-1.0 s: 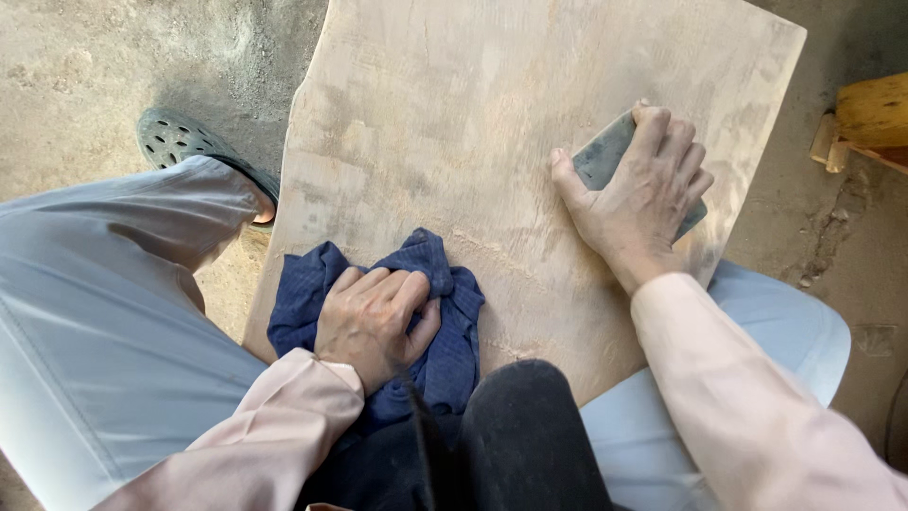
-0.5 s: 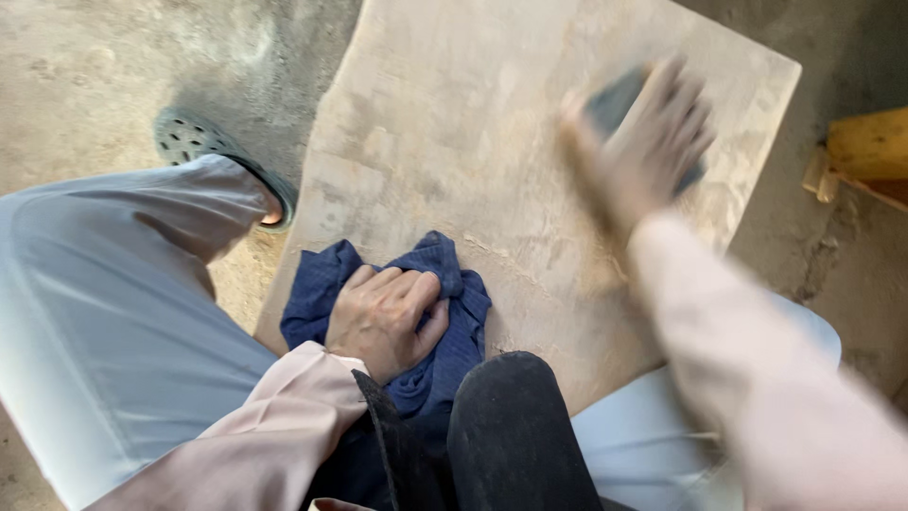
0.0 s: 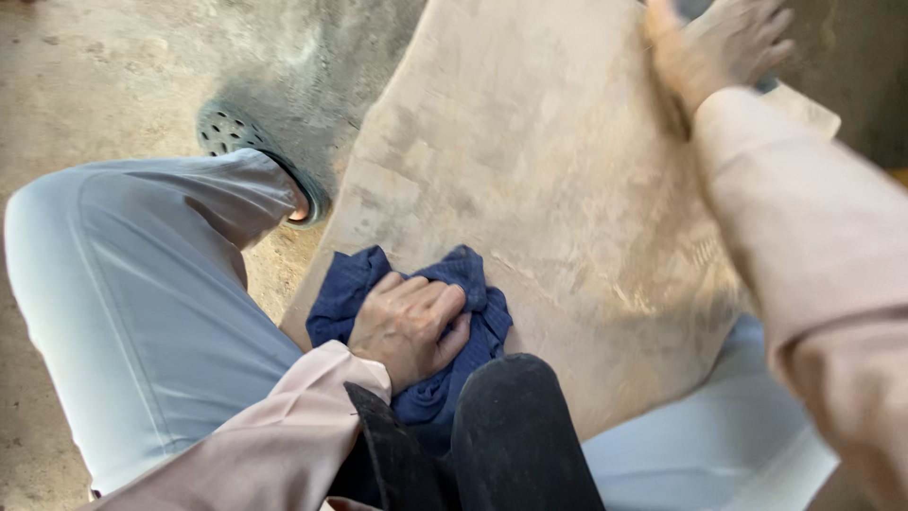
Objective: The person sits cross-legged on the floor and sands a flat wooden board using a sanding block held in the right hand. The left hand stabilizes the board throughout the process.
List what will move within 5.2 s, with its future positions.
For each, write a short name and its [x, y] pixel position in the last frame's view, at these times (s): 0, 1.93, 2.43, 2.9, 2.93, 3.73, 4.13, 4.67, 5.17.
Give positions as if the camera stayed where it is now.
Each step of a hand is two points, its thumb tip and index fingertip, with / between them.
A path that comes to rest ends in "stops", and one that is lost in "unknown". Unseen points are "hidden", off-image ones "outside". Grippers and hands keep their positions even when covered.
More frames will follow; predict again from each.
dark grey sanding block: [717, 28] [610, 36] outside [610, 33] [610, 36] [605, 110] [656, 5] [700, 1] outside
flat wooden board: [553, 199] [550, 193] [540, 188] [564, 191] [565, 192] [533, 184] [553, 191] [573, 197] [554, 183]
left hand: [467, 316]/[451, 312] [485, 323]/[469, 320] [481, 322]/[463, 319] [488, 329]/[469, 325] [487, 329]/[469, 324] [476, 315]/[461, 309] [478, 324]/[464, 318] stops
right hand: [645, 12]/outside [531, 43]/outside outside unknown

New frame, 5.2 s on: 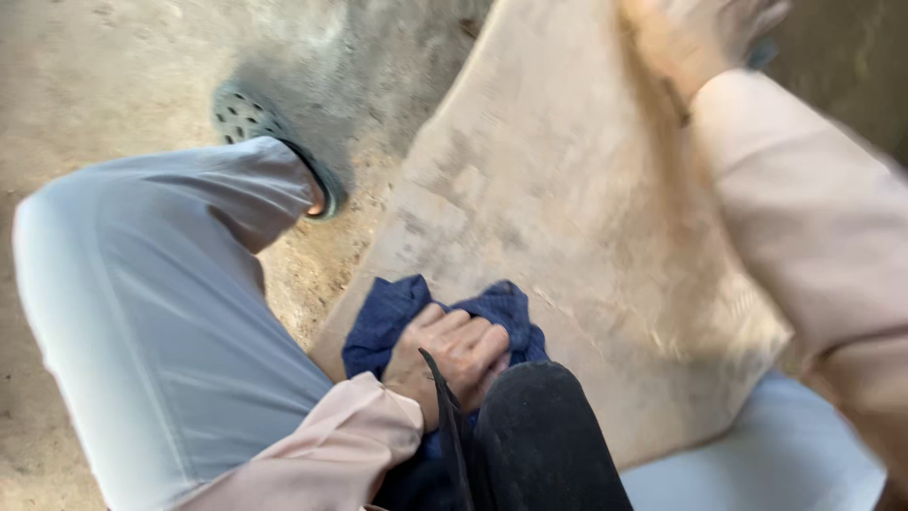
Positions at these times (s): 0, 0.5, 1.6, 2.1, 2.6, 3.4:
dark grey sanding block: [709, 26] [646, 116] [479, 196] [511, 73] [673, 86] [696, 271]
dark blue cloth: [445, 348] [450, 350] [424, 339] [441, 334] [441, 360] [457, 354]
flat wooden board: [593, 224] [594, 226] [592, 222] [575, 207] [588, 253] [616, 262]
left hand: [503, 358]/[489, 351] [507, 357]/[495, 350] [515, 349]/[503, 341] [506, 349]/[489, 342] [496, 362]/[484, 358] [463, 452]/[504, 369]
right hand: [608, 16]/outside [563, 103]/[644, 35] [415, 191]/[476, 99] [407, 83]/outside [600, 42]/outside [625, 263]/[701, 227]

